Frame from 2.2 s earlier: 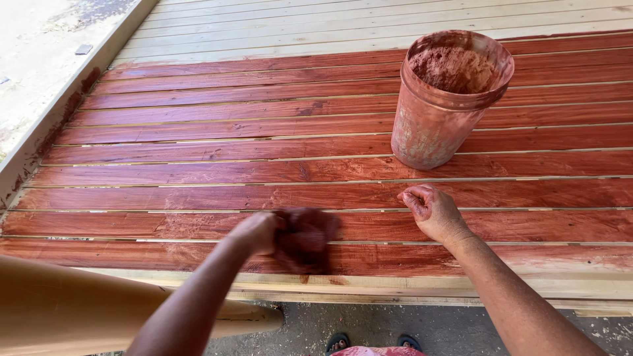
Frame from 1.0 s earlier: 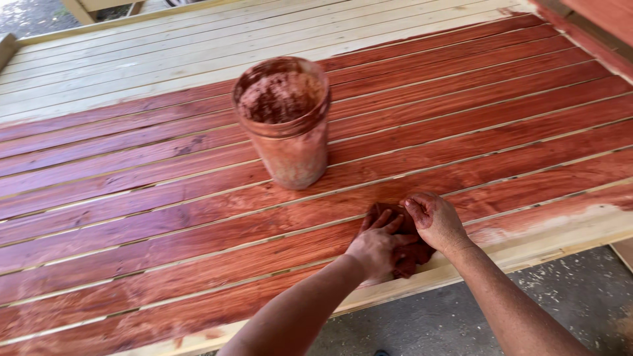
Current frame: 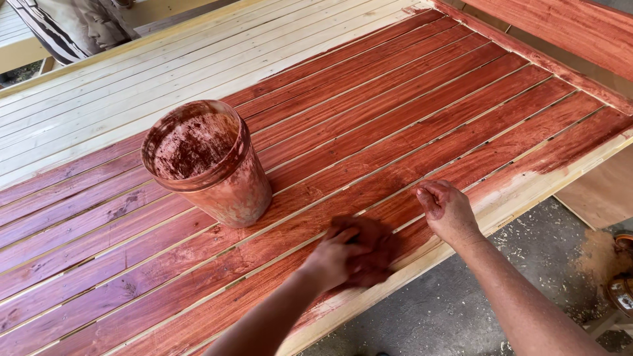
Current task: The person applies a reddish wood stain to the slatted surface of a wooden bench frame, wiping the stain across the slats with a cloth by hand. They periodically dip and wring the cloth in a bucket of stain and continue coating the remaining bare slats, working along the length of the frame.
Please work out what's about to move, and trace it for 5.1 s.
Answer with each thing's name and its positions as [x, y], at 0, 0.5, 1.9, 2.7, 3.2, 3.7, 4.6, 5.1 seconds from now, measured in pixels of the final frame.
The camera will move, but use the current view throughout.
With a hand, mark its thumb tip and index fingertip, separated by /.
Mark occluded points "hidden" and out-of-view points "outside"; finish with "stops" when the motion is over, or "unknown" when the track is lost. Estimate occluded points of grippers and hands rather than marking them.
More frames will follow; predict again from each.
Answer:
dark red stained cloth: [366, 250] [332, 276] [419, 209] [269, 240] [334, 237] [326, 235] [271, 269] [308, 271]
left hand: [359, 269]/[369, 249] [330, 299]/[338, 273] [414, 224]/[424, 202] [300, 262]/[307, 252] [417, 209]/[408, 197] [376, 265]/[377, 257] [300, 303]/[313, 295] [406, 248]/[417, 243]
right hand: [419, 189]/[419, 189] [408, 186]/[406, 187] [426, 154]/[428, 154] [380, 182]/[380, 182] [409, 173]/[408, 171] [383, 183]/[386, 184] [357, 200]/[358, 200] [415, 179]/[415, 180]

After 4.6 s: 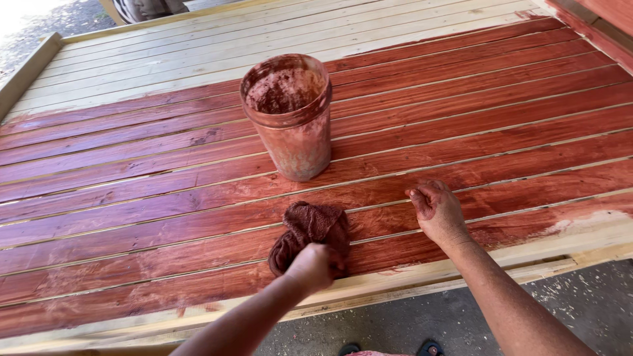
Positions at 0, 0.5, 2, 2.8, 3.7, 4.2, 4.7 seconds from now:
dark red stained cloth: [311, 232] [343, 246] [453, 225] [492, 226] [579, 205] [565, 197] [498, 205]
left hand: [328, 271]/[341, 268] [447, 255]/[459, 254] [530, 240]/[538, 245] [569, 238]/[597, 237] outside [632, 229]/outside [530, 247]/[543, 247]
right hand: [411, 193]/[411, 194] [479, 189]/[477, 190] [620, 200]/[610, 200] outside outside outside outside

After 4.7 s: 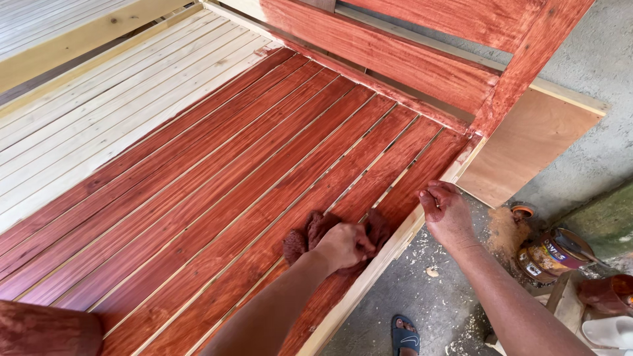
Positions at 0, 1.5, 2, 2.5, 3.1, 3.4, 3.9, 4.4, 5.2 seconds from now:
dark red stained cloth: [321, 234] [315, 238] [278, 279] [266, 286] [262, 292] [256, 300] [295, 270] [358, 210] [375, 201]
left hand: [362, 258]/[370, 251] [377, 240]/[383, 237] [300, 335]/[308, 325] [321, 305]/[340, 283] [286, 345]/[294, 329] [290, 344]/[300, 327] [371, 241]/[386, 224] [434, 165]/[443, 154] [466, 143]/[455, 132]
right hand: [423, 194]/[420, 193] [407, 202]/[408, 201] [366, 206]/[365, 207] [361, 208]/[362, 208] [356, 208]/[357, 208] [358, 206]/[358, 207] [389, 171]/[389, 172] [451, 136]/[448, 136] [469, 135]/[465, 136]

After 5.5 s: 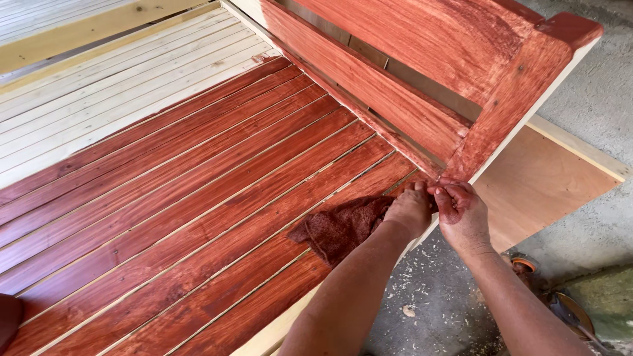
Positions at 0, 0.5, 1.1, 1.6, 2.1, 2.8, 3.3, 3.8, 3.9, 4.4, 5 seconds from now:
dark red stained cloth: [344, 225] [314, 239] [248, 290] [270, 281] [330, 245] [333, 234] [346, 226] [352, 219] [346, 220] [280, 272] [164, 350]
left hand: [433, 203]/[422, 188] [357, 257]/[352, 245] [254, 333]/[255, 314] [326, 280]/[327, 261] [432, 214]/[424, 198] [426, 191]/[412, 187] [432, 206]/[429, 193] [421, 222]/[413, 202] [412, 235]/[400, 213] [303, 297]/[303, 283] outside
right hand: [438, 190]/[434, 188] [373, 218]/[371, 216] [319, 232]/[320, 231] [340, 190]/[338, 190] [393, 162]/[393, 160] [409, 154]/[407, 154] [400, 159]/[397, 160] [382, 188]/[381, 187] [368, 197]/[368, 197] [292, 244]/[292, 241] [240, 275]/[241, 273]

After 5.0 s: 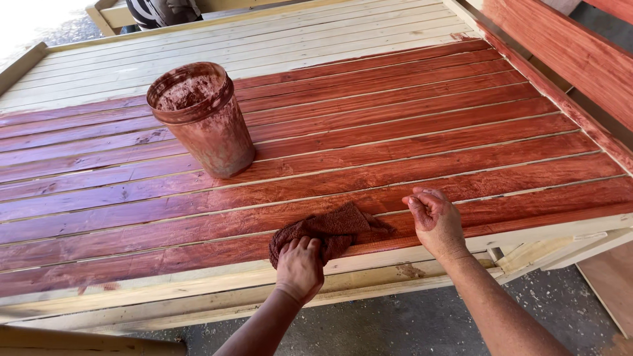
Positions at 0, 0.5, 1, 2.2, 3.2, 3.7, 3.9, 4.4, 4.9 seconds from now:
dark red stained cloth: [326, 230] [352, 234] [413, 231] [161, 254] [158, 258] [275, 237] [292, 235] [253, 236] [117, 263]
left hand: [315, 254]/[315, 247] [411, 244]/[403, 234] [487, 245]/[477, 218] [135, 276]/[142, 266] [209, 272]/[213, 251] [377, 259]/[370, 230] [395, 259]/[389, 235] [266, 264]/[269, 251] [83, 275]/[84, 265]
right hand: [411, 199]/[407, 200] [419, 188]/[415, 191] [430, 180]/[426, 180] [244, 204]/[247, 205] [254, 209]/[257, 208] [307, 196]/[307, 196] [308, 196]/[308, 197] [254, 192]/[256, 193] [201, 198]/[206, 200]

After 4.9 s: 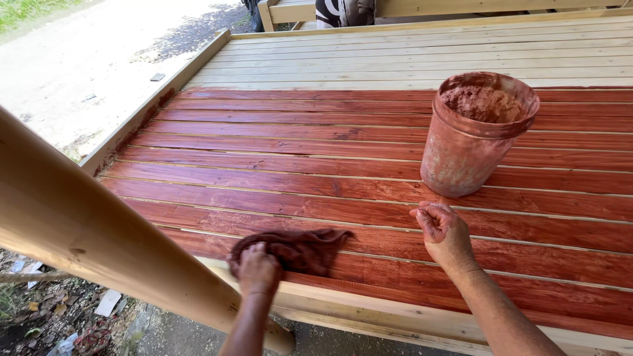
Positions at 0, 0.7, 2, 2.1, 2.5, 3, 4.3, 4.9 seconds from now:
dark red stained cloth: [292, 249] [270, 242] [306, 248] [291, 245] [264, 236] [324, 253] [322, 223] [322, 223]
left hand: [266, 253]/[263, 243] [265, 250]/[263, 245] [333, 263]/[329, 264] [300, 264]/[299, 259] [262, 249]/[263, 243] [412, 294]/[391, 271] [414, 184]/[402, 170] [448, 134]/[444, 142]
right hand: [418, 211]/[415, 213] [400, 224]/[398, 225] [377, 216]/[377, 218] [387, 217]/[386, 218] [410, 223]/[409, 223] [386, 211]/[385, 212] [457, 164]/[468, 137] [474, 151]/[456, 141]

